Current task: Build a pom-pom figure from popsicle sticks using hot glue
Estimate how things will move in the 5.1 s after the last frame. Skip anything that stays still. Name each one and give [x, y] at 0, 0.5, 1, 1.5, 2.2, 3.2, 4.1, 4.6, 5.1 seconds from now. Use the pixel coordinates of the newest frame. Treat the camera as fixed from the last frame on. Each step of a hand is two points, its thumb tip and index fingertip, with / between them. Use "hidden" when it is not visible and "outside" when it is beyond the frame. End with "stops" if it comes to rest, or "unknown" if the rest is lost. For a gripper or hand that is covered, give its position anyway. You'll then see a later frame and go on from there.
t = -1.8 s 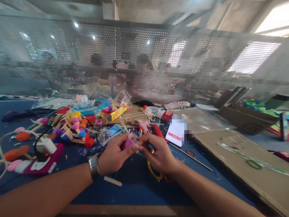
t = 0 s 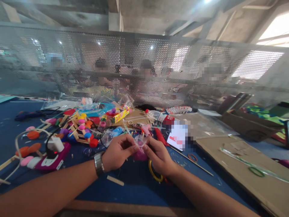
small clear bag of magenta clay: [140, 149] [141, 146] [141, 146] [142, 150] [141, 142] [142, 148] [141, 144] stops
left hand: [142, 148]/[135, 147] [142, 141]/[132, 143] [139, 139]/[133, 145] [143, 149]/[137, 158] [136, 139]/[131, 149] [142, 149]/[135, 160] [134, 143]/[131, 155] [139, 144]/[132, 156] [139, 144]/[134, 157]
right hand: [142, 144]/[146, 152] [149, 140]/[153, 150] [147, 141]/[153, 153] [143, 147]/[147, 158] [149, 145]/[154, 156] [145, 153]/[148, 164] [146, 149]/[151, 160] [146, 146]/[151, 158] [146, 145]/[153, 159]

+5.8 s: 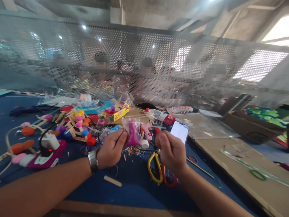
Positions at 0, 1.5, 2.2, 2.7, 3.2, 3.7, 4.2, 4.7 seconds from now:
small clear bag of magenta clay: [132, 133] [142, 136] [139, 138] [139, 135] [141, 135] [139, 137] [142, 133] [141, 134]
left hand: [129, 132]/[123, 145] [132, 137]/[128, 150] [140, 144]/[136, 156] [133, 138]/[129, 150] [135, 140]/[132, 153] [142, 149]/[140, 158] [139, 144]/[136, 155] [139, 143]/[134, 155]
right hand: [159, 133]/[161, 148] [149, 141]/[154, 157] [143, 143]/[149, 158] [147, 141]/[152, 156] [145, 143]/[150, 155] [142, 147]/[142, 157] [145, 143]/[150, 156] [145, 144]/[150, 156]

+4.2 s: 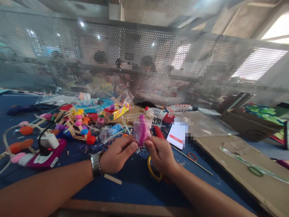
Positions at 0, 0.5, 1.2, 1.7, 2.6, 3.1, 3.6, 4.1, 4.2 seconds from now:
left hand: [139, 143]/[136, 153] [139, 141]/[134, 154] [141, 145]/[137, 156] [136, 139]/[133, 151] [135, 138]/[133, 150] [142, 145]/[135, 156] [137, 139]/[134, 150] [135, 137]/[132, 149] [134, 136]/[131, 147]
right hand: [145, 141]/[150, 154] [145, 142]/[150, 154] [143, 145]/[146, 156] [146, 141]/[147, 152] [142, 144]/[141, 152] [140, 146]/[140, 154] [140, 147]/[141, 157] [139, 144]/[141, 154] [140, 143]/[142, 154]

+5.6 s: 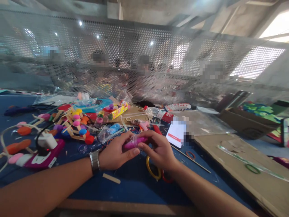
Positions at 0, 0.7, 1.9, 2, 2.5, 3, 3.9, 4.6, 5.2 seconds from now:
small clear bag of magenta clay: [133, 143] [133, 145] [131, 145] [131, 145] [130, 144] [129, 141] [135, 152] [136, 142] [133, 145]
small piece of magenta clay: hidden hidden [156, 132] [165, 125] [151, 141] [150, 140] [155, 132] [149, 137] [151, 140]
left hand: [140, 150]/[136, 146] [139, 145]/[133, 152] [138, 142]/[133, 151] [138, 142]/[133, 151] [139, 140]/[136, 148] [137, 137]/[139, 139] [142, 155]/[143, 153] [138, 141]/[137, 146] [143, 154]/[139, 137]
right hand: [138, 144]/[137, 138] [135, 151]/[134, 146] [148, 129]/[148, 131] [157, 121]/[156, 124] [145, 140]/[139, 142] [143, 141]/[138, 136] [150, 128]/[144, 123] [146, 139]/[140, 136] [142, 142]/[139, 141]

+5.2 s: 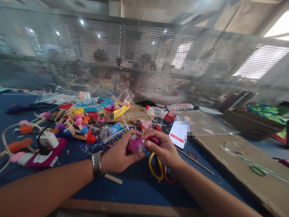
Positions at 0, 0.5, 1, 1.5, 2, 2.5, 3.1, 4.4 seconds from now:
small clear bag of magenta clay: [135, 145] [137, 147] [136, 146] [135, 143] [134, 143] [135, 145] [143, 137] [150, 125]
small piece of magenta clay: [154, 140] [153, 141] [154, 140] [154, 140] [154, 140] [153, 140] [159, 133] [164, 120]
left hand: [146, 154]/[141, 136] [146, 153]/[141, 150] [148, 155]/[144, 143] [146, 151]/[142, 144] [144, 147]/[140, 144] [142, 145]/[140, 150] [140, 147]/[144, 146] [151, 166]/[146, 168]
right hand: [145, 142]/[142, 140] [140, 150]/[140, 141] [142, 143]/[142, 142] [143, 148]/[139, 147] [143, 147]/[139, 147] [143, 146]/[140, 138] [148, 137]/[149, 129] [159, 120]/[157, 114]

